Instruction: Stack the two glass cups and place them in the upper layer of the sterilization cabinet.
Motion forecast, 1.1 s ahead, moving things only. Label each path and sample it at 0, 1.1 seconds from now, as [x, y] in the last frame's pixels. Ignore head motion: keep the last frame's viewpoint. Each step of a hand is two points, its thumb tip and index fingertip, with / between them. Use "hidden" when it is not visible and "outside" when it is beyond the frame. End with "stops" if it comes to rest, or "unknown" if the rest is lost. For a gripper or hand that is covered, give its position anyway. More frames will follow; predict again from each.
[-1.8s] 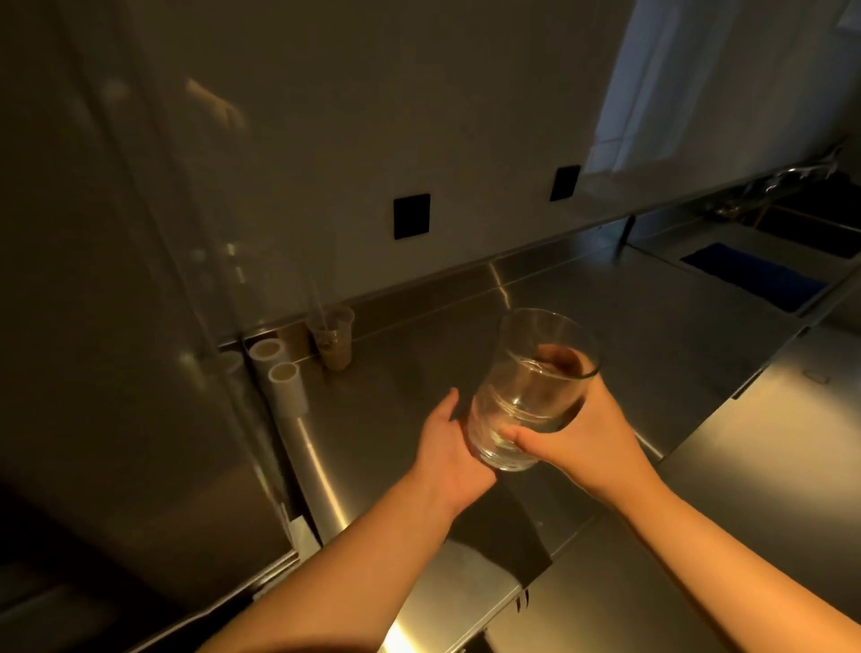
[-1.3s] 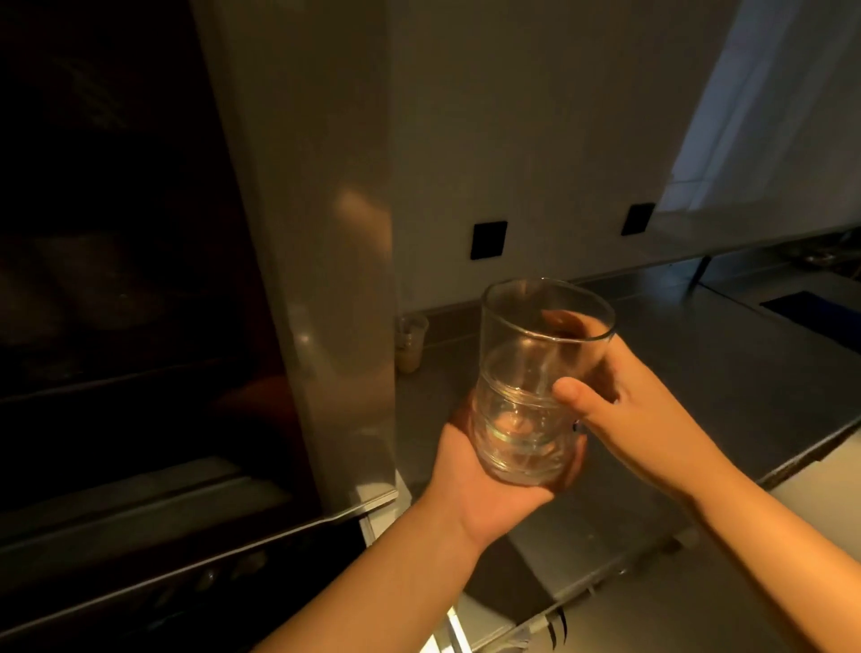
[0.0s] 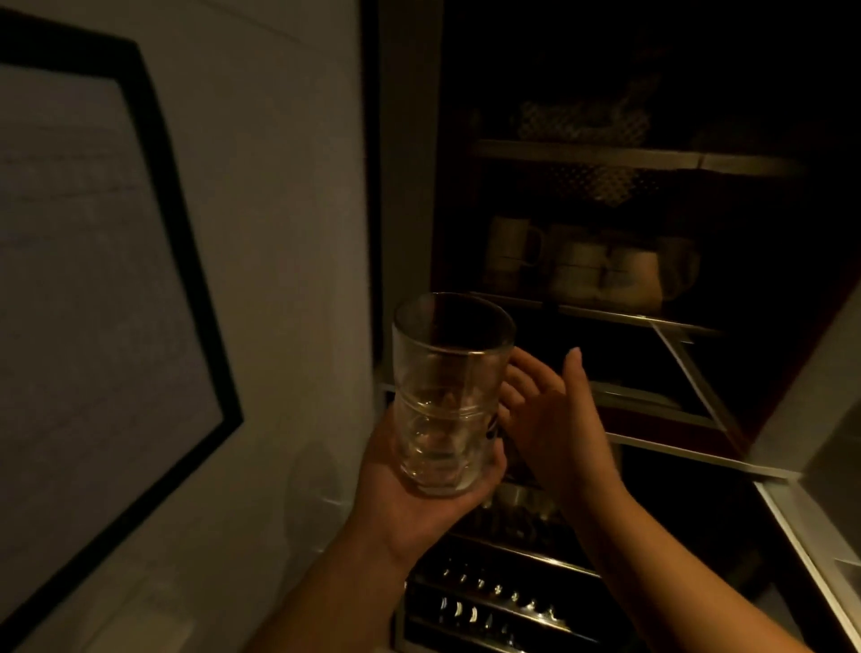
tall clear glass: [449, 380] [375, 403]
short clear glass tumbler: [443, 447] [376, 472]
upper cabinet glass door with red control panel: [626, 229] [581, 234]
left hand: [424, 399]/[475, 397] [343, 425]/[398, 414]
right hand: [564, 345]/[500, 346] [516, 404]/[492, 415]

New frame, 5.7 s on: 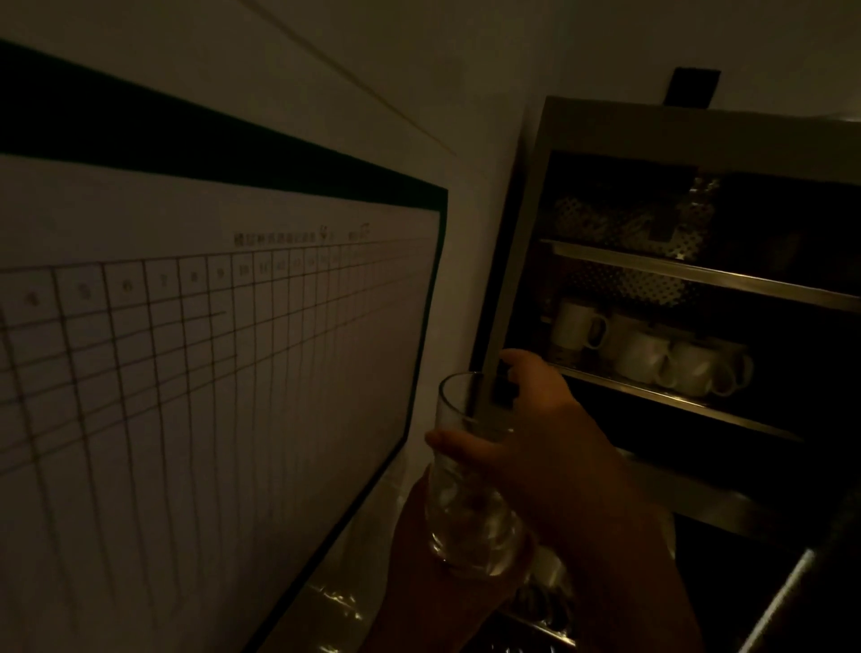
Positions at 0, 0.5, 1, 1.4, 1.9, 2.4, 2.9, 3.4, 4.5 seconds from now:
tall clear glass: [479, 451] [471, 441] [502, 445] [514, 437] [567, 449] [630, 404] [694, 341] [740, 298] [819, 255]
short clear glass tumbler: hidden hidden [489, 517] [501, 506] [542, 520] [600, 478] [661, 403] [695, 358] [693, 319]
right hand: [419, 443]/[493, 339] [445, 460]/[510, 325] [489, 495]/[534, 363] [501, 474]/[549, 388] [559, 490]/[585, 415] [634, 423]/[652, 356] [702, 346]/[709, 305] [740, 307]/[756, 266] [823, 240]/[814, 246]

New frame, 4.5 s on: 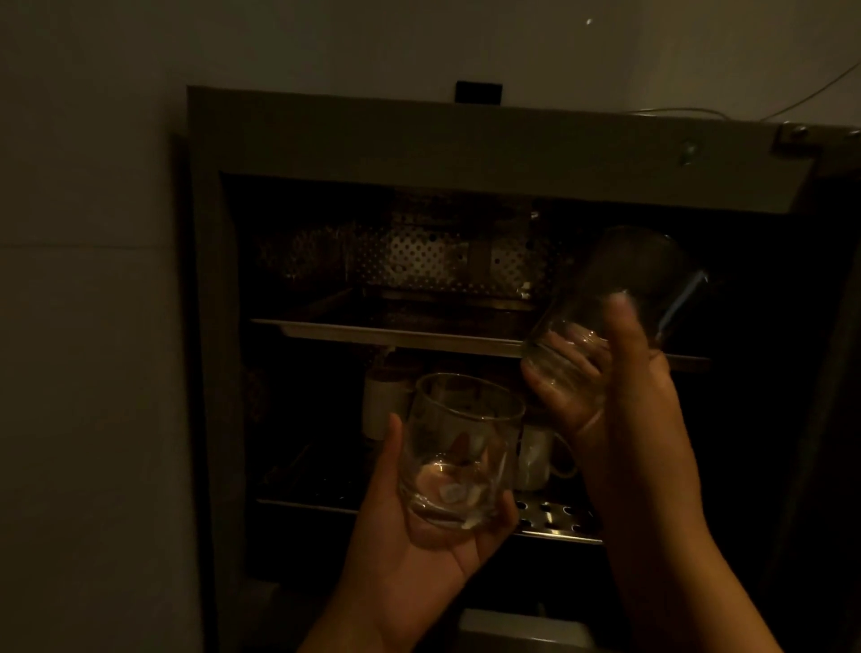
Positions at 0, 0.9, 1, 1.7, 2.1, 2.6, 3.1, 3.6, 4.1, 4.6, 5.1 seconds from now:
tall clear glass: [612, 320] [638, 306] [640, 305] [621, 305] [627, 308] [662, 313] [704, 294] [671, 279] [658, 274] [646, 274] [644, 280]
short clear glass tumbler: [459, 451] [425, 351] [422, 340] [410, 276] [442, 284] [429, 280] [381, 272] [384, 269] [387, 263] [392, 267] [395, 270]
left hand: [410, 419]/[503, 431] [370, 315]/[434, 327] [368, 308]/[415, 314] [456, 319]/[383, 249] [483, 327]/[442, 227] [459, 325]/[432, 230] [413, 301]/[369, 232] [415, 280]/[376, 243] [415, 277]/[380, 259] [423, 272]/[404, 245] [424, 278]/[403, 248]
right hand: [608, 304]/[608, 301] [583, 330]/[657, 279] [587, 329]/[660, 275] [584, 344]/[646, 290] [590, 351]/[645, 290] [623, 353]/[694, 286] [659, 306]/[737, 249] [642, 290]/[695, 242] [644, 274]/[679, 256] [643, 271]/[667, 271] [639, 287]/[670, 261]

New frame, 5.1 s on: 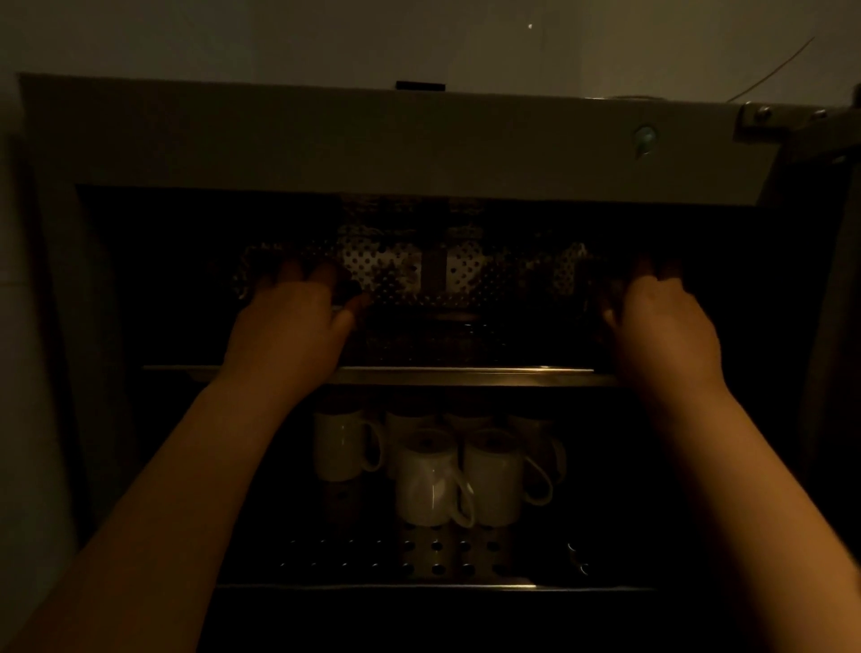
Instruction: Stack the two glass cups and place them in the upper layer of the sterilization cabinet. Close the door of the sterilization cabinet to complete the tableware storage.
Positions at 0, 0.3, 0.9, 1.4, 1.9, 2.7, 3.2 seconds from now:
tall clear glass: [608, 283] [604, 283] [622, 314] [622, 314] [622, 314] hidden hidden
short clear glass tumbler: [328, 288] [331, 287] [326, 312] [326, 312] hidden hidden hidden
left hand: [360, 296]/[336, 261] [355, 306]/[332, 267] [418, 419]/[384, 354] outside unknown
right hand: [603, 291]/[634, 261] [603, 308]/[639, 262] [600, 428]/[640, 365] outside unknown

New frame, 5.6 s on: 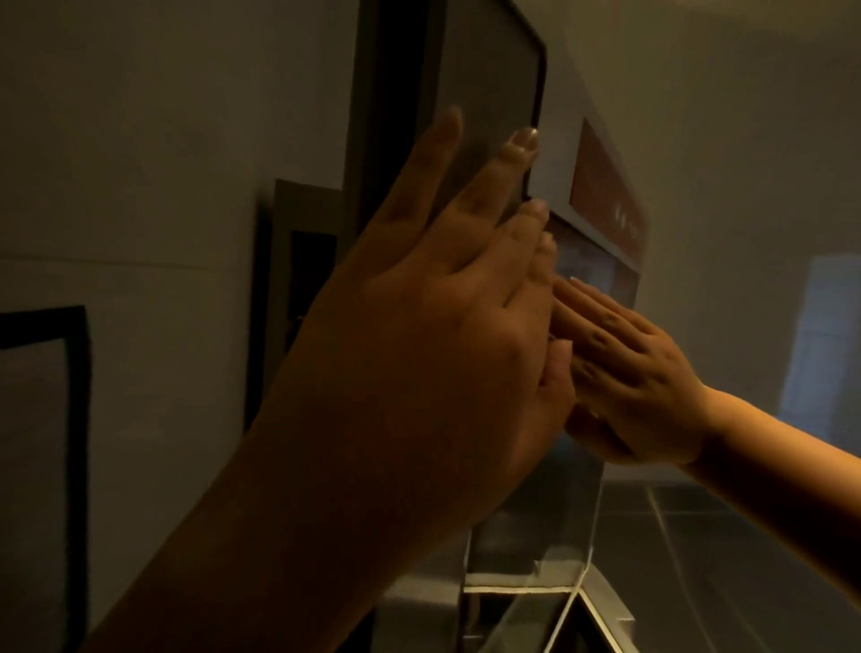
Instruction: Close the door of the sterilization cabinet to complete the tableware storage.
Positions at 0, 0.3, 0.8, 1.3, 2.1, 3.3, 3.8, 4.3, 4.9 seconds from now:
upper cabinet glass door with red control panel: [525, 337] [488, 328] [450, 370] [435, 364] [432, 433] stops
lower cabinet glass door with steel handle edge: [592, 626] [592, 626] [592, 626] [592, 626] [592, 626] outside outside outside outside
left hand: [558, 331]/[520, 252] [488, 356]/[462, 295] [438, 389]/[437, 333] [421, 406]/[423, 354] [475, 492]/[474, 432] outside outside outside outside/[408, 620]
right hand: [541, 385]/[527, 314] [495, 374]/[477, 315] [485, 397]/[466, 349] [485, 416]/[471, 373] [559, 523]/[532, 465] outside outside outside outside/[423, 643]

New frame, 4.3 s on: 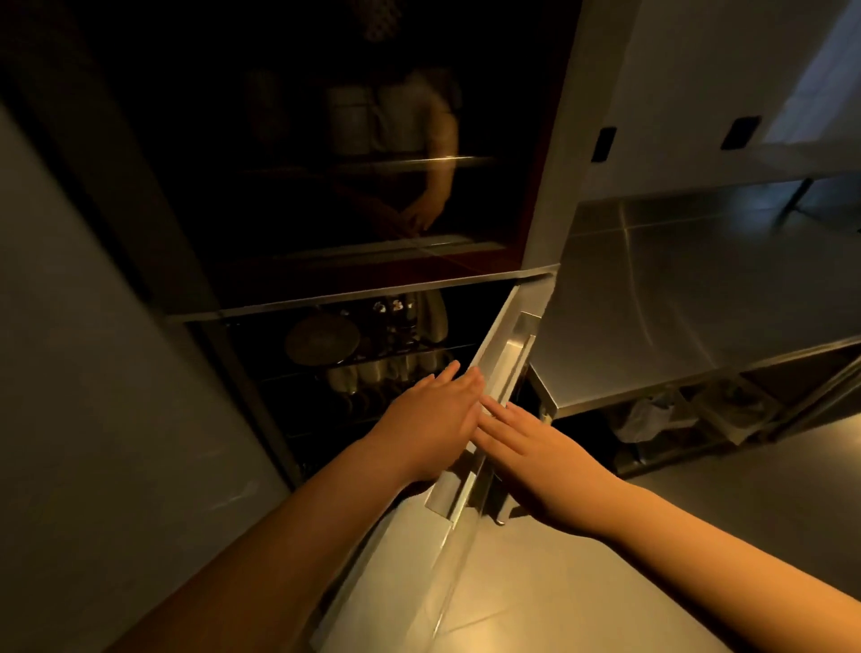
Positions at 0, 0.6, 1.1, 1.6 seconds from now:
lower cabinet glass door with steel handle edge: [451, 518] [401, 462] [390, 416] [398, 394]
left hand: [474, 402]/[487, 362] [383, 398]/[364, 348] [372, 384]/[355, 335] [364, 354]/[348, 311]
right hand: [507, 483]/[461, 419] [414, 428]/[385, 363] [407, 391]/[375, 339] [409, 374]/[379, 320]

